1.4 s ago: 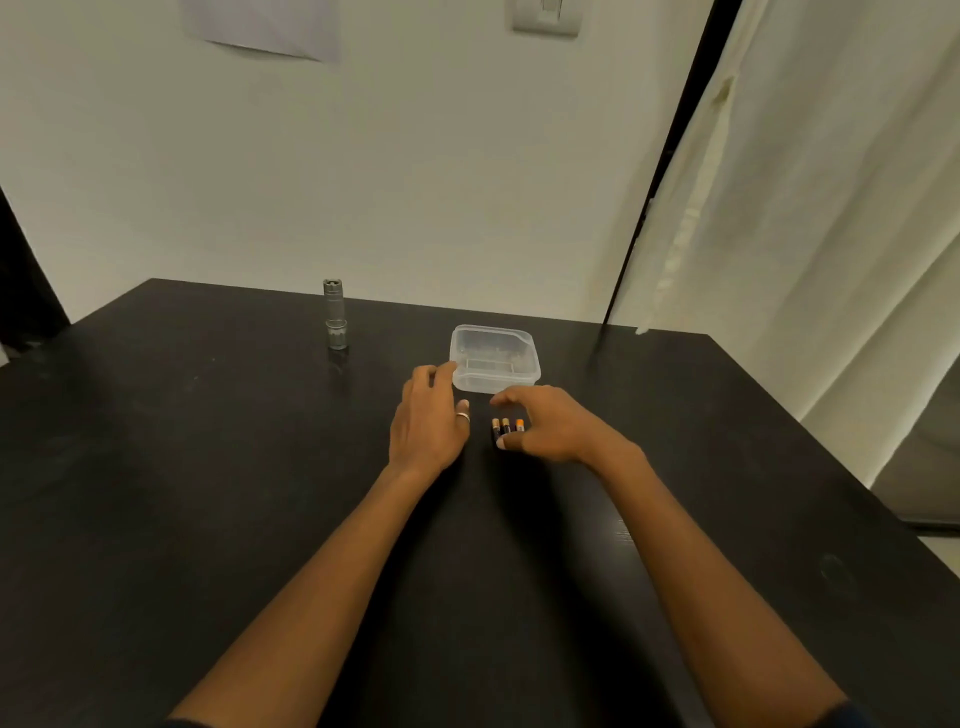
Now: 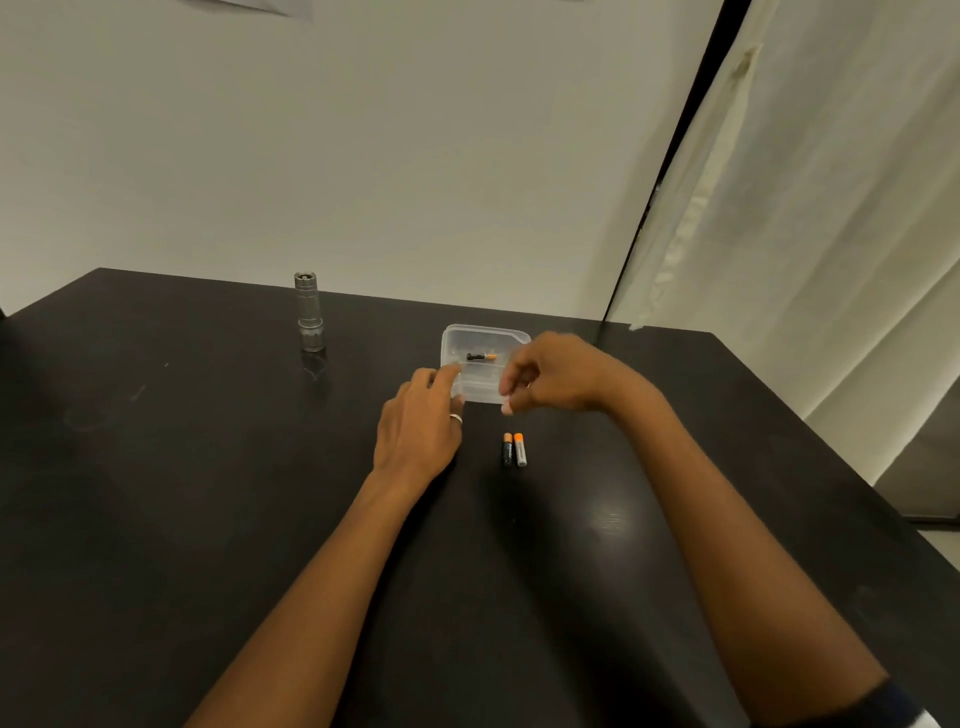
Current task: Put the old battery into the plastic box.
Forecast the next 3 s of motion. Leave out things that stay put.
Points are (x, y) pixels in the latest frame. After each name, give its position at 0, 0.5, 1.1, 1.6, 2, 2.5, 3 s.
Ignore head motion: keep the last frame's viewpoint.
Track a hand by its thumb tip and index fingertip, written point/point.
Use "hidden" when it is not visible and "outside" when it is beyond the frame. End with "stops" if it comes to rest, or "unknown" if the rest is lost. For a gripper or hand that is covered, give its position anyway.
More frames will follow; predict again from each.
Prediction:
black and orange battery: (507, 449) (495, 409) (483, 372) (479, 372) (479, 372) (479, 372) hidden
silver battery with orange tip: (521, 449) (521, 449) (521, 449) (521, 449) (501, 370) (480, 377) (480, 365)
right hand: (507, 408)/(505, 395) (486, 428)/(491, 399) (473, 356)/(495, 345) (511, 419)/(538, 419) (513, 383)/(505, 381) (488, 372)/(480, 369) (504, 352)/(493, 348)

